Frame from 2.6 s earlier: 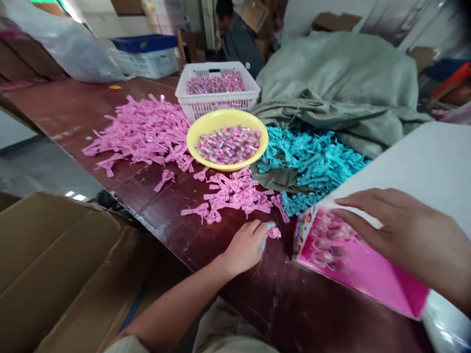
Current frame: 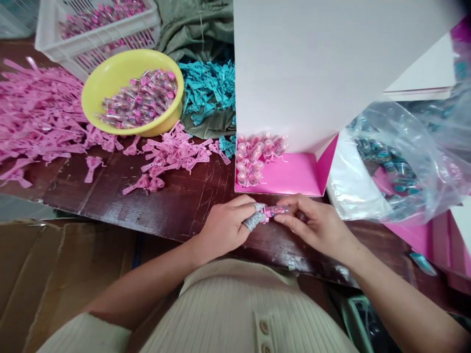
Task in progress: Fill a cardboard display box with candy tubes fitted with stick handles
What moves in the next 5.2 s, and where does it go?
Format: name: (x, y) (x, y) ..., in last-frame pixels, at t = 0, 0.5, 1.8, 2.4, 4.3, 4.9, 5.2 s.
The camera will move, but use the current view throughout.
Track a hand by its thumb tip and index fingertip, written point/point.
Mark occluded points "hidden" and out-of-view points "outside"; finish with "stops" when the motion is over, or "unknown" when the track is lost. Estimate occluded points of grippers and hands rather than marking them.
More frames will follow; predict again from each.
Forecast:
pink stick handles: (266, 215) (260, 227) (256, 218) (259, 216) hidden hidden hidden
clear candy tube with pink cap: (280, 211) (270, 217) (270, 205) (273, 204) hidden hidden hidden
left hand: (250, 216)/(263, 216) (248, 227)/(259, 233) (258, 225)/(254, 226) (263, 223)/(261, 222) (133, 194)/(133, 181) (136, 184)/(144, 180) (138, 193)/(140, 190)
right hand: (277, 219)/(276, 207) (274, 226)/(266, 214) (281, 226)/(280, 226) (281, 230)/(276, 222) unknown

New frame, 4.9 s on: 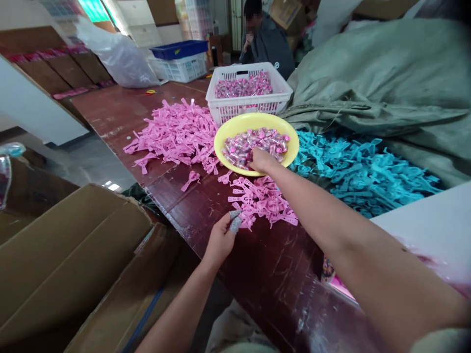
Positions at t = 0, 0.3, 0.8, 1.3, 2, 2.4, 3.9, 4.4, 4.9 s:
pink stick handles: (245, 221) (243, 221) (270, 231) (258, 214) (258, 225) (257, 242) hidden hidden hidden
clear candy tube with pink cap: (249, 156) (247, 158) (281, 223) (268, 207) (253, 214) (255, 226) hidden hidden hidden
left hand: (241, 218)/(244, 214) (238, 226)/(239, 223) (270, 236)/(275, 233) (255, 222)/(261, 226) (265, 228)/(261, 226) (268, 249)/(262, 243) (368, 245)/(361, 222) (375, 256)/(370, 239) (256, 221)/(250, 204)
right hand: (250, 164)/(253, 154) (249, 160)/(250, 153) (284, 225)/(274, 215) (274, 190)/(272, 181) (270, 158)/(266, 156) (263, 162)/(262, 156) outside (444, 311)/(430, 310) (357, 258)/(342, 244)

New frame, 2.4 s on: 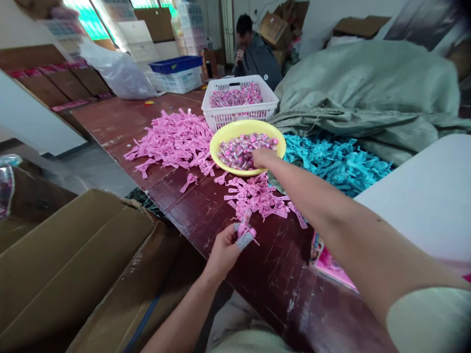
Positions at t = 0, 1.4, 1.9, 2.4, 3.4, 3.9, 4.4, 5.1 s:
pink stick handles: hidden hidden hidden hidden (232, 204) (297, 237) (352, 305) (361, 320)
clear candy tube with pink cap: hidden hidden hidden hidden hidden (318, 236) (373, 311) (374, 308)
left hand: (257, 234)/(253, 232) (340, 226)/(337, 209) (345, 235)/(344, 223) (249, 216)/(243, 201) (230, 215)/(234, 208) (293, 244)/(302, 242) (321, 301)/(346, 302) (388, 352)/(373, 337)
right hand: (253, 163)/(253, 158) (440, 293)/(424, 284) (399, 274)/(393, 277) (326, 233)/(318, 226) (232, 155)/(234, 153) (324, 243)/(311, 231) (390, 331)/(364, 303) outside/(417, 336)

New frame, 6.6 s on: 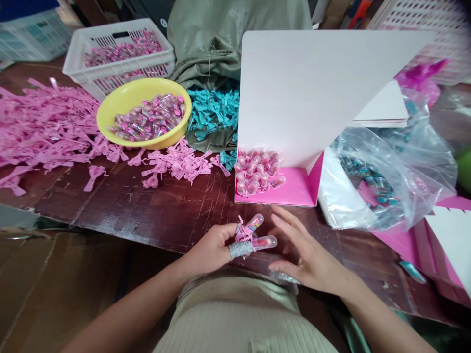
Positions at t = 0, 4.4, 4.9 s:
turquoise stick handles: hidden (236, 227) (288, 231)
clear candy tube with blue cap: hidden (336, 211) (303, 229)
left hand: (255, 247)/(252, 250) (235, 226)/(231, 226) (283, 230)/(289, 232)
right hand: (275, 259)/(270, 219) (321, 234)/(315, 217) (311, 236)/(300, 222)

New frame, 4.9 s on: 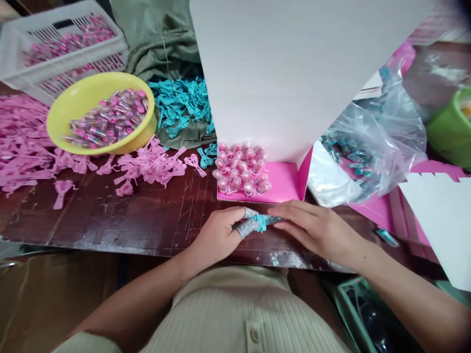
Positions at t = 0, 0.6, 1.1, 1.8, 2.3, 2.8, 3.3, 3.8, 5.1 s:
turquoise stick handles: (260, 223) (276, 216) (274, 213) (269, 208) (268, 212) (278, 193) hidden hidden hidden
clear candy tube with blue cap: (273, 220) (292, 215) (283, 202) (285, 198) (288, 201) (299, 179) hidden hidden hidden
clear candy tube with blue cap: hidden hidden hidden (292, 213) (293, 213) (306, 194) (276, 151) (269, 150) hidden
left hand: (254, 223)/(261, 224) (264, 221)/(277, 216) (273, 219)/(273, 213) (275, 219)/(270, 217) (272, 216)/(265, 211) (284, 204)/(277, 192) (249, 170)/(252, 154) (243, 173)/(251, 157) (189, 160)/(189, 154)
right hand: (281, 225)/(268, 213) (291, 224)/(286, 212) (342, 147)/(344, 150) (293, 222)/(283, 214) (298, 210)/(289, 209) (292, 205)/(285, 182) (281, 154)/(280, 150) (277, 153)/(277, 149) (342, 142)/(342, 140)

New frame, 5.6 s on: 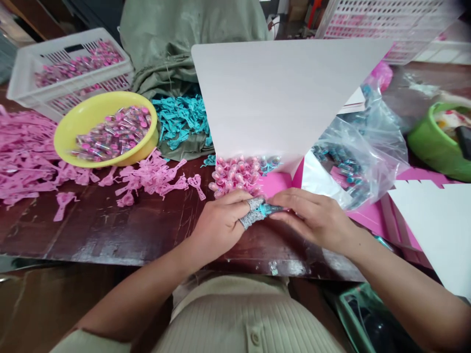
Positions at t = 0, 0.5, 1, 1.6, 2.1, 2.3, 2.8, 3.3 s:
turquoise stick handles: (264, 210) (267, 220) (267, 217) (275, 211) (261, 213) (277, 227) (271, 169) (272, 166)
clear candy tube with blue cap: (275, 209) (281, 218) (280, 210) (279, 195) (272, 197) (286, 205) (278, 163) (280, 159)
clear candy tube with blue cap: hidden hidden hidden (297, 209) (283, 214) (305, 218) (290, 166) (289, 161)
left hand: (247, 211)/(259, 214) (259, 221)/(261, 223) (267, 225)/(274, 216) (288, 224)/(277, 216) (267, 221)/(260, 220) (284, 231)/(281, 235) (250, 166)/(263, 158) (249, 171)/(263, 162)
right hand: (275, 216)/(269, 203) (279, 226)/(273, 219) (340, 160)/(347, 168) (300, 223)/(293, 208) (290, 226)/(284, 198) (302, 246)/(286, 194) (294, 169)/(296, 163) (285, 167)/(290, 162)

